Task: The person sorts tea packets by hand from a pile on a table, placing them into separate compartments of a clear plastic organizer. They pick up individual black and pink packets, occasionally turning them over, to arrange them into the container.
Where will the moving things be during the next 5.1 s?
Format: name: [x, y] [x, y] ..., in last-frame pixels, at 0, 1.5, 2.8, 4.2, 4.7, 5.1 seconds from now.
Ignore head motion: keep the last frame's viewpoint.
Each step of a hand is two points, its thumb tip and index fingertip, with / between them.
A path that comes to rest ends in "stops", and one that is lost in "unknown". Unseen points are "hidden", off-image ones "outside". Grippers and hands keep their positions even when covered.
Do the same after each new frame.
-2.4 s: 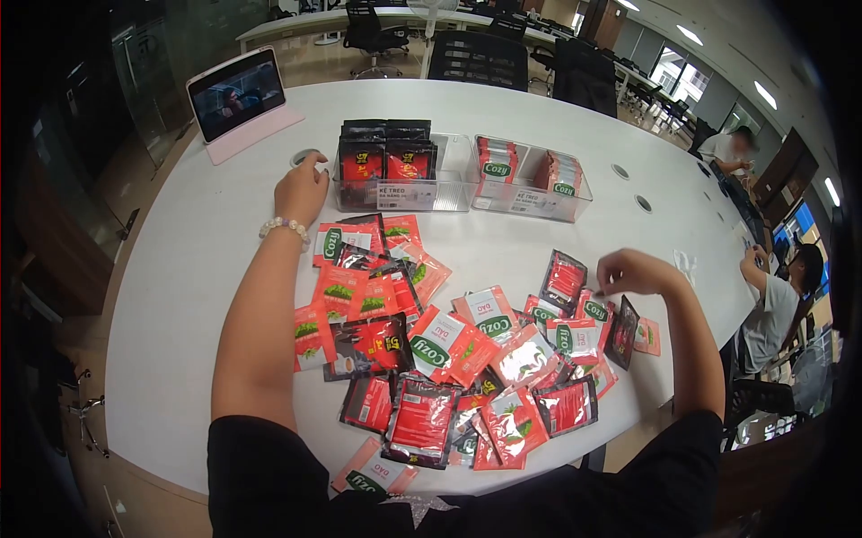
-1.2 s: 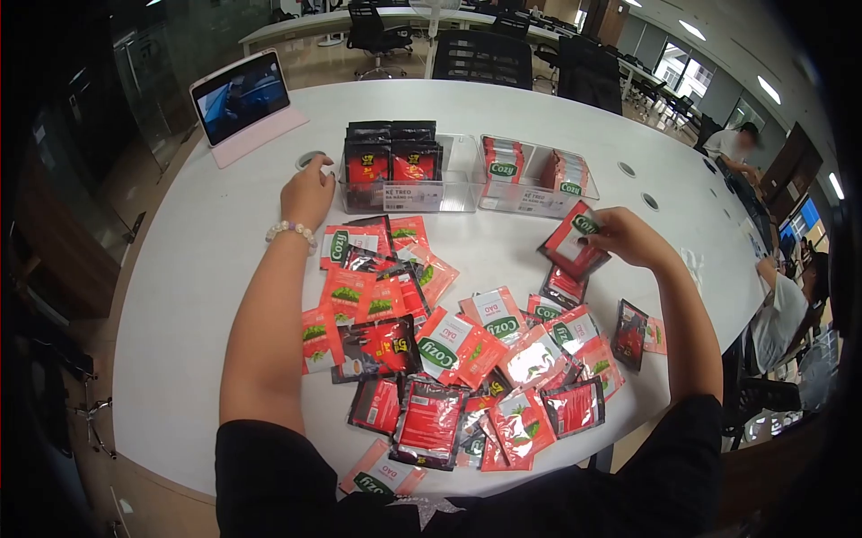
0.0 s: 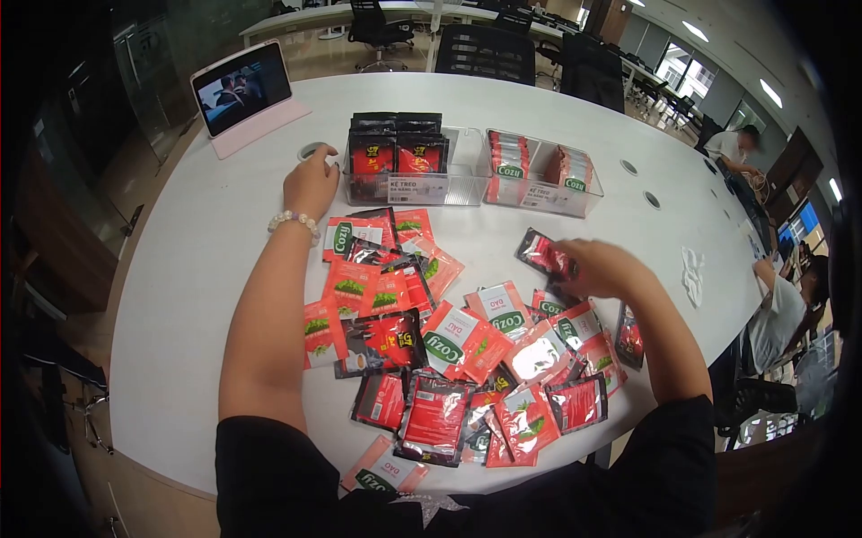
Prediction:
black and red packet: [545, 253] [458, 143] stops
black and red packet: [576, 403] [576, 403] [556, 333] [473, 156] [468, 135] [466, 119]
right hand: [566, 276]/[558, 243] [474, 143]/[453, 117] [558, 355]/[566, 313] [479, 143]/[471, 115] [487, 100]/[483, 111] [477, 120]/[475, 120]

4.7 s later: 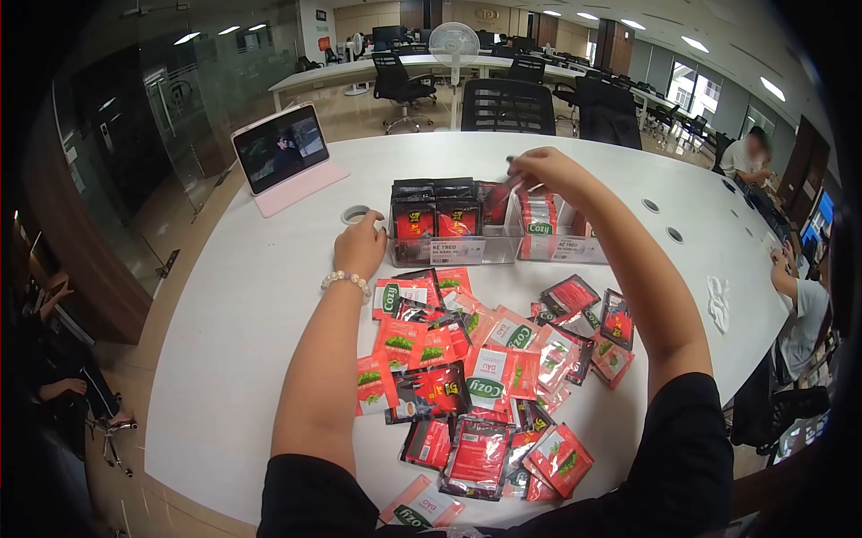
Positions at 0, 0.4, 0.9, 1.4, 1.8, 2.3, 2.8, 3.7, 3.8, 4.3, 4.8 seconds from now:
black and red packet: [571, 296] [571, 296] [571, 296] [571, 296] [571, 296] [571, 296] [571, 296] [557, 282] [552, 253] [491, 204] [490, 206]
right hand: [514, 164]/[511, 174] [506, 183]/[504, 182] [505, 190]/[512, 175] [492, 201]/[485, 192] [499, 216]/[491, 192] [491, 218]/[488, 185] [487, 200]/[489, 171] [562, 281]/[555, 272] [569, 244]/[566, 241] [496, 204]/[490, 188] [499, 215]/[471, 180]

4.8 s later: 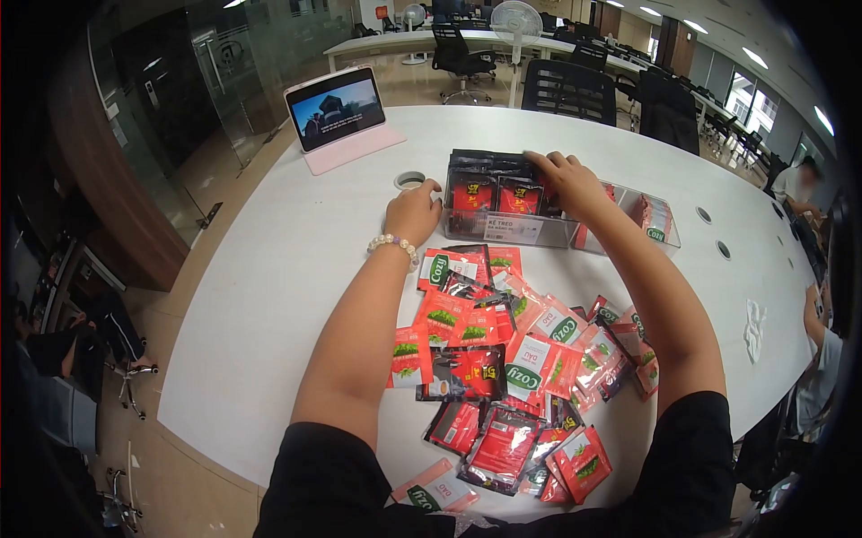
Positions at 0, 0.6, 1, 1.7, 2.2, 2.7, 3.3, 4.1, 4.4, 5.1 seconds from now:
black and red packet: [463, 286] [463, 286] [463, 286] [472, 282] [519, 318] [488, 320] [568, 173] [554, 193] [550, 192] [565, 190]
black and red packet: [498, 316] [498, 316] [498, 316] [498, 316] [498, 316] [498, 316] [498, 316] [498, 316] [498, 316] [517, 344]
pink Cozy tea packet: [527, 366] [524, 373] [548, 351] [550, 358] hidden hidden hidden hidden hidden hidden
right hand: [558, 199]/[534, 159] [558, 390]/[527, 344] [573, 362]/[548, 333] [506, 287]/[511, 283] [547, 314]/[537, 293] [519, 343]/[502, 309] [577, 166]/[566, 141] [562, 195]/[550, 165] [555, 209]/[541, 148] [528, 385]/[505, 328]

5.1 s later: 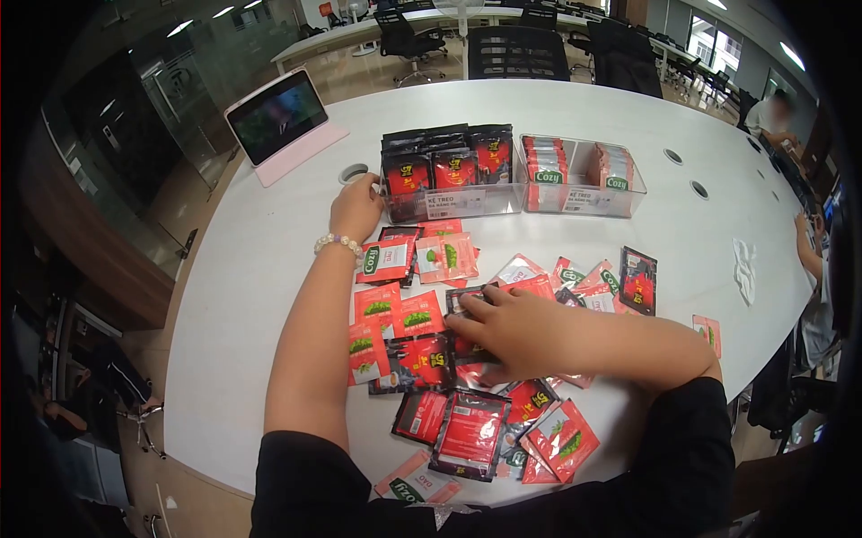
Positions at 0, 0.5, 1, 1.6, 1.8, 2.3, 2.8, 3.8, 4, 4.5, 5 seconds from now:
black and red packet: [470, 323] [501, 280] [506, 214] [489, 155] [488, 156] [492, 159] stops
pink Cozy tea packet: [446, 257] [446, 257] [446, 257] [446, 257] [446, 257] [446, 257] [446, 257] [496, 184] [550, 128] [559, 153] [602, 169]
right hand: [487, 365]/[453, 309] [536, 265]/[497, 268] [525, 206]/[522, 200] [496, 148]/[459, 109] [497, 166]/[463, 113] [501, 177]/[487, 145] [504, 177]/[485, 133] [505, 183]/[501, 182] [561, 135]/[554, 133] [575, 153]/[573, 153] [620, 176]/[612, 167]

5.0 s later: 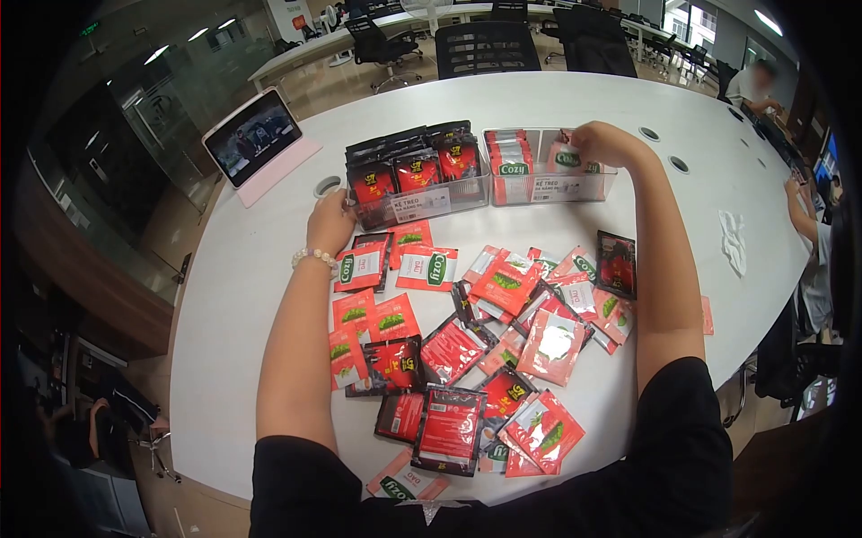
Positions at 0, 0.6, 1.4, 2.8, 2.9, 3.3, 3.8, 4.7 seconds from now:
pink Cozy tea packet: [427, 268] [427, 268] [438, 269] [528, 129] [529, 128] [540, 137] stops
pink Cozy tea packet: [411, 238] [411, 238] [411, 238] [411, 238] [411, 238] [411, 238] [411, 238] [420, 265]
right hand: [588, 159]/[578, 151] [607, 161]/[599, 149] [449, 272]/[431, 241] [537, 122]/[538, 120] [537, 116]/[539, 115] [544, 128]/[544, 131] [515, 159]/[515, 144] [424, 282]/[412, 243]

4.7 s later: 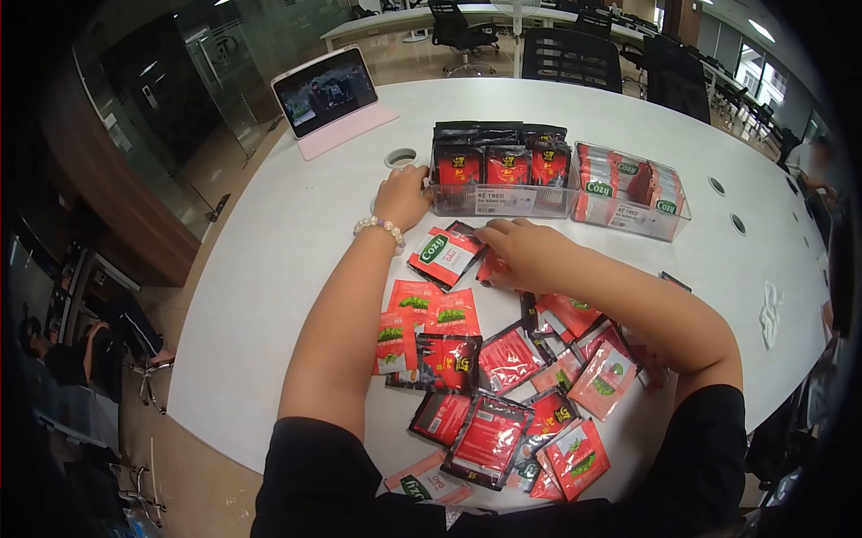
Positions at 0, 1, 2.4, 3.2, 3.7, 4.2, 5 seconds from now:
pink Cozy tea packet: [494, 264] [659, 129] [644, 233] [637, 256] [640, 221] [634, 180] [632, 176]
right hand: [493, 282]/[488, 238] [676, 145]/[667, 134] [653, 238]/[646, 210] [649, 270]/[625, 221] [646, 213]/[640, 194] [642, 174]/[624, 160] [623, 191]/[614, 136]

